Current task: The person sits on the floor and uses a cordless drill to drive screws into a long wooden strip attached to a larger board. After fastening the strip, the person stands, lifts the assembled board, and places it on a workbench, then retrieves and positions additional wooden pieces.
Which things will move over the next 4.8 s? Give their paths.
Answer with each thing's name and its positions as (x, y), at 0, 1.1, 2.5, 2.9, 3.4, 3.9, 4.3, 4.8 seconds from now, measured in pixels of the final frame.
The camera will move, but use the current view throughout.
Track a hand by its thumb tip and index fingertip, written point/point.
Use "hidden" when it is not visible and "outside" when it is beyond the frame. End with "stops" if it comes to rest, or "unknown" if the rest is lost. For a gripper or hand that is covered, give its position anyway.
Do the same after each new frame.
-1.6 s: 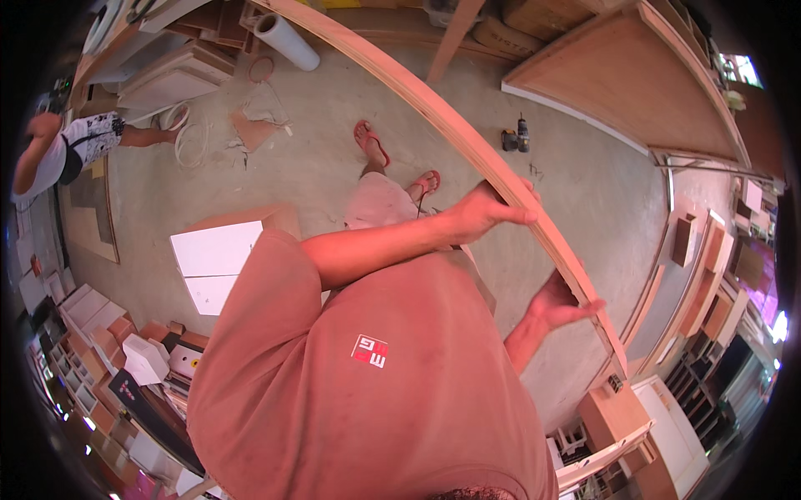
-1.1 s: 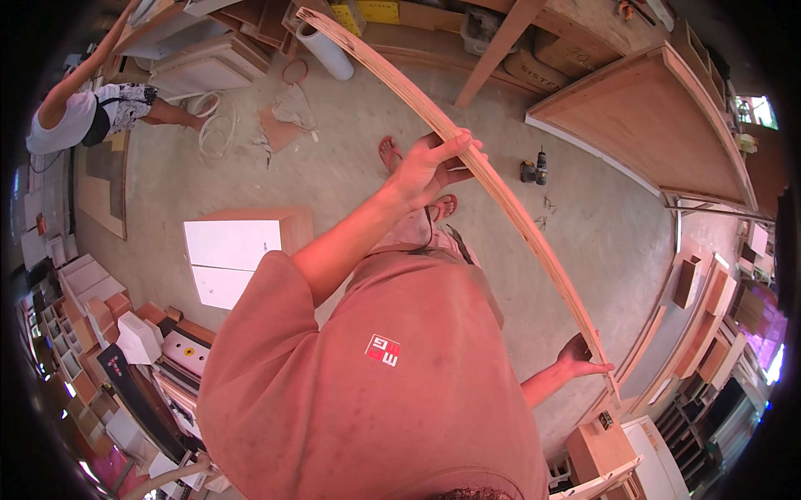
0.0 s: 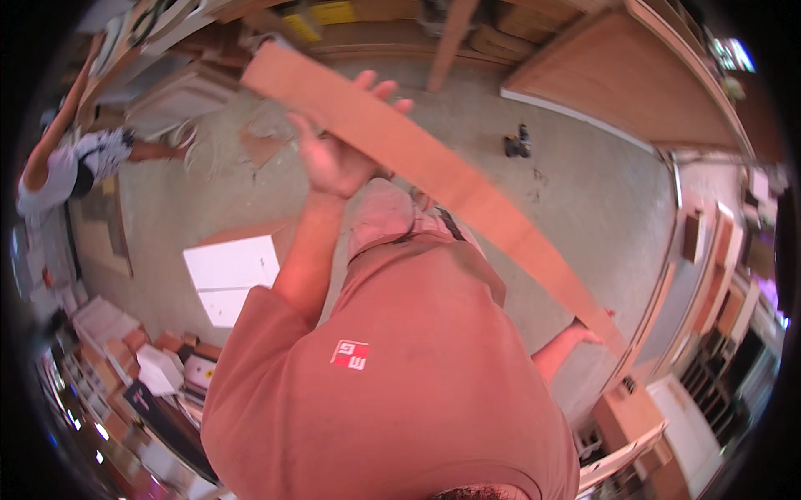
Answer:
long plywood strip: (469, 194) (484, 211) (532, 246) (535, 245) (536, 232) (529, 206) (519, 155) outside
left hand: (277, 115)/(368, 77) (285, 107)/(343, 77) (284, 108)/(319, 95) (283, 105)/(314, 95) (298, 106)/(332, 101) (286, 87)/(319, 83) (313, 78)/(318, 86) outside
right hand: (612, 338)/(614, 317) (604, 341)/(617, 311) (605, 336)/(619, 297) (607, 331)/(620, 292) (627, 335)/(633, 297) (634, 324)/(641, 279) (650, 282)/(645, 222) (391, 1)/(408, 1)

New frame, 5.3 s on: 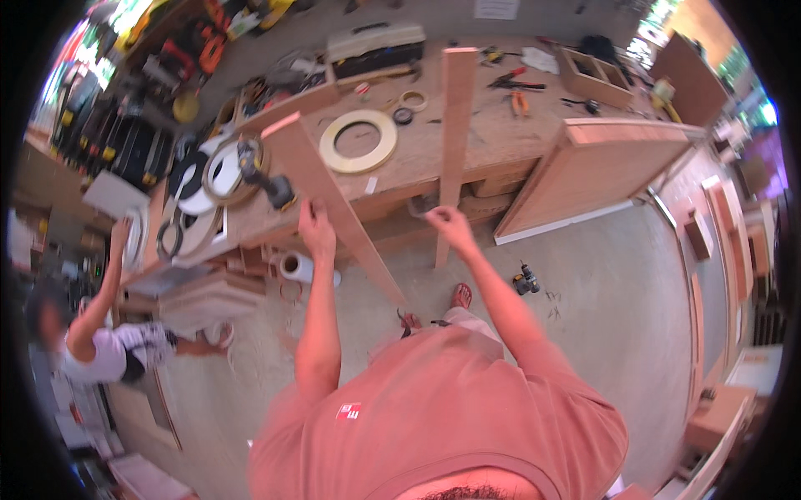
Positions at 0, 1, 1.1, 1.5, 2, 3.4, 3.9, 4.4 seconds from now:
long plywood strip: (338, 215) (336, 197) (335, 198) (326, 203) (349, 226) stops
long plywood strip: (453, 162) (463, 173) (463, 171) (493, 234) (581, 367) (643, 382) (668, 354) (711, 277)
left hand: (320, 197)/(321, 198) (325, 178)/(317, 177) (323, 178)/(315, 177) (307, 182)/(296, 177) (413, 292)/(405, 280) (691, 363)/(687, 359) (711, 312)/(706, 309) (699, 227)/(693, 233)
right hand: (429, 216)/(433, 212) (448, 146)/(485, 135) (448, 148)/(485, 137) (488, 233)/(510, 213) (620, 382)/(615, 371) (629, 392)/(618, 393) (648, 377)/(642, 373) (720, 303)/(713, 304)

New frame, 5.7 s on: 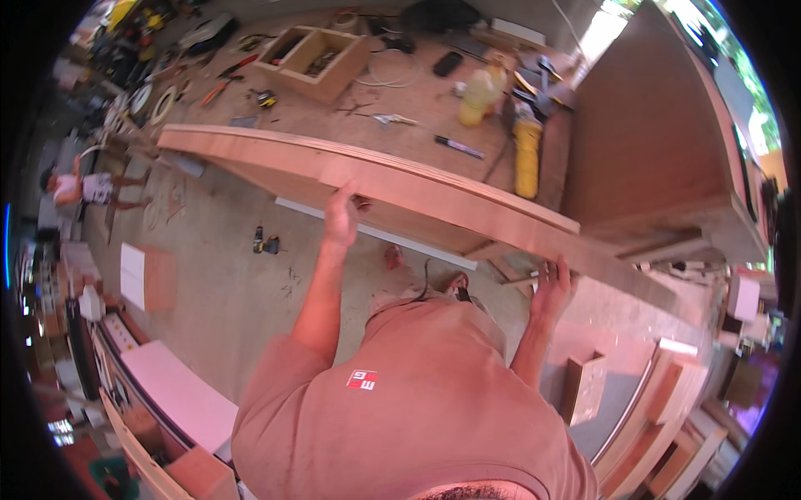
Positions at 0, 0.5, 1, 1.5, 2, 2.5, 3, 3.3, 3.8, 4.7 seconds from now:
long plywood strip: (482, 219) (478, 213) (492, 218) (481, 221) (454, 207) (472, 217) (431, 203) (410, 197) stops
left hand: (346, 182)/(356, 180) (359, 186)/(371, 184) (370, 189)/(384, 193) (366, 186)/(380, 189) (355, 171)/(365, 175) (345, 163)/(350, 170) (352, 166)/(358, 173) (346, 168)/(358, 173) (356, 171)/(365, 185) (345, 172)/(354, 176)
right hand: (562, 257)/(568, 257) (572, 255)/(575, 255) (578, 261)/(581, 257) (575, 255)/(581, 258) (570, 253)/(576, 257) (563, 245)/(575, 255) (564, 231)/(570, 247) (578, 229)/(578, 243) (591, 233)/(585, 239) (588, 236)/(582, 243)

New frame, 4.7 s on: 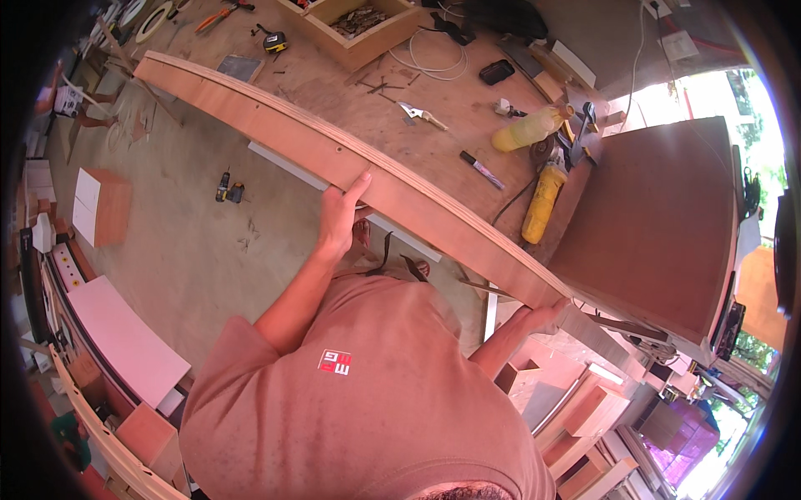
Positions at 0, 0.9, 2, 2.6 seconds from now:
long plywood strip: (419, 215) (450, 238) (449, 233) (435, 220)
left hand: (365, 174)/(369, 175) (346, 168)/(350, 167) (326, 149)/(326, 146) (346, 158)/(343, 153)
right hand: (573, 299)/(563, 297) (553, 298)/(550, 309) (484, 269)/(505, 238) (494, 272)/(515, 240)

